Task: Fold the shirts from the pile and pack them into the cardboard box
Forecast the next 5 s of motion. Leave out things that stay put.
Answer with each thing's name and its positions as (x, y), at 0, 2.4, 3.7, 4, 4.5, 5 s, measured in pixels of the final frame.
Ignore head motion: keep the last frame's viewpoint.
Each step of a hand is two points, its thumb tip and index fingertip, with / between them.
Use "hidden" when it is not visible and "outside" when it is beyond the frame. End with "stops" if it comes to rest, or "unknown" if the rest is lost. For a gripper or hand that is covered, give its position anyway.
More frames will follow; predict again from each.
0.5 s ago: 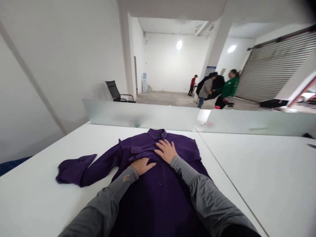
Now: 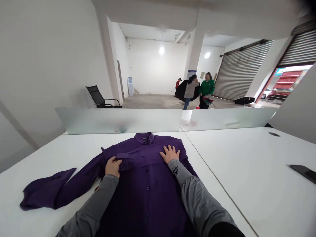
left hand: (122, 155)/(119, 153) (153, 151)/(153, 144) (121, 162)/(118, 155) (116, 152)/(116, 151) (115, 145)/(116, 146) (131, 154)/(130, 148)

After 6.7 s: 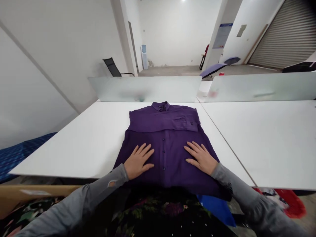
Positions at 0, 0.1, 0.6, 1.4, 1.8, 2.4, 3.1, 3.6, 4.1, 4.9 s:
purple button-up shirt: (165, 144) (164, 144) (165, 148) (167, 156) (167, 121) (168, 121) (165, 124) (167, 149) (168, 150) (170, 148)
left hand: (152, 165)/(156, 151) (152, 185)/(159, 170) (115, 186)/(111, 181) (113, 156)/(116, 154) (131, 114)/(130, 116) (138, 121)/(135, 122) (135, 128)/(130, 128) (128, 147)/(125, 142) (140, 124)/(139, 124) (148, 144)/(147, 134)
right hand: (186, 159)/(182, 147) (191, 173)/(186, 160) (228, 198)/(226, 187) (246, 156)/(240, 153) (196, 108)/(198, 110) (187, 135)/(186, 129) (200, 133)/(191, 128) (219, 172)/(209, 156) (203, 127)/(204, 129) (206, 139)/(214, 136)

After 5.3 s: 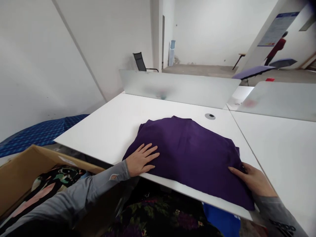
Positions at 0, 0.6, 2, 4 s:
purple button-up shirt: (185, 157) (157, 146) (164, 153) hidden
left hand: (152, 166)/(159, 154) (172, 205)/(176, 176) (136, 158)/(137, 154) unknown
right hand: (229, 166)/(233, 165) (157, 131)/(160, 117) (176, 146)/(175, 143) unknown

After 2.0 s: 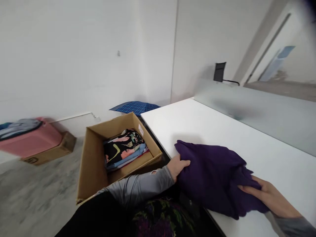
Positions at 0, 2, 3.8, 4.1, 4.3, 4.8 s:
purple button-up shirt: (217, 178) hidden (163, 114) (238, 176) outside hidden
stack of assorted folded shirts: (124, 149) hidden (162, 90) outside hidden hidden

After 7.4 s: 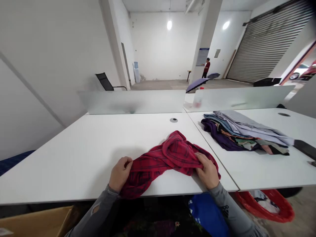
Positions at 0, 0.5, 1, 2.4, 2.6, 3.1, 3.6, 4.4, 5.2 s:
red plaid shirt: (168, 160) (156, 173) (147, 194) (148, 129) (159, 142) (157, 146) (157, 151) (151, 155) (150, 170)
left hand: (132, 161)/(132, 163) (147, 168)/(148, 159) (138, 189)/(144, 163) (70, 57)/(62, 44) (124, 89)/(125, 83) (136, 147)/(136, 144) (87, 128)/(80, 124) (119, 148)/(119, 152) (104, 189)/(100, 189)
right hand: (196, 162)/(194, 152) (155, 206)/(148, 190) (155, 163)/(145, 143) unknown

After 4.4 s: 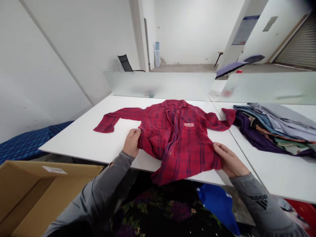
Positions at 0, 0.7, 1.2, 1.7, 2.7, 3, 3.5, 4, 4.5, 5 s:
red plaid shirt: (175, 138) (171, 151) (174, 146) (175, 138) (172, 139) (171, 139) (171, 141) (167, 141) (173, 141) (173, 141)
left hand: (142, 128)/(141, 132) (128, 160)/(124, 159) (152, 122)/(154, 116) (150, 109)/(149, 105) (162, 177)/(164, 160) (155, 160)/(157, 160) (145, 158)/(145, 160) (174, 189)/(179, 184) (127, 152)/(125, 154) (141, 165)/(142, 161)
right hand: (213, 147)/(212, 147) (215, 169)/(213, 165) (197, 124)/(197, 119) unknown

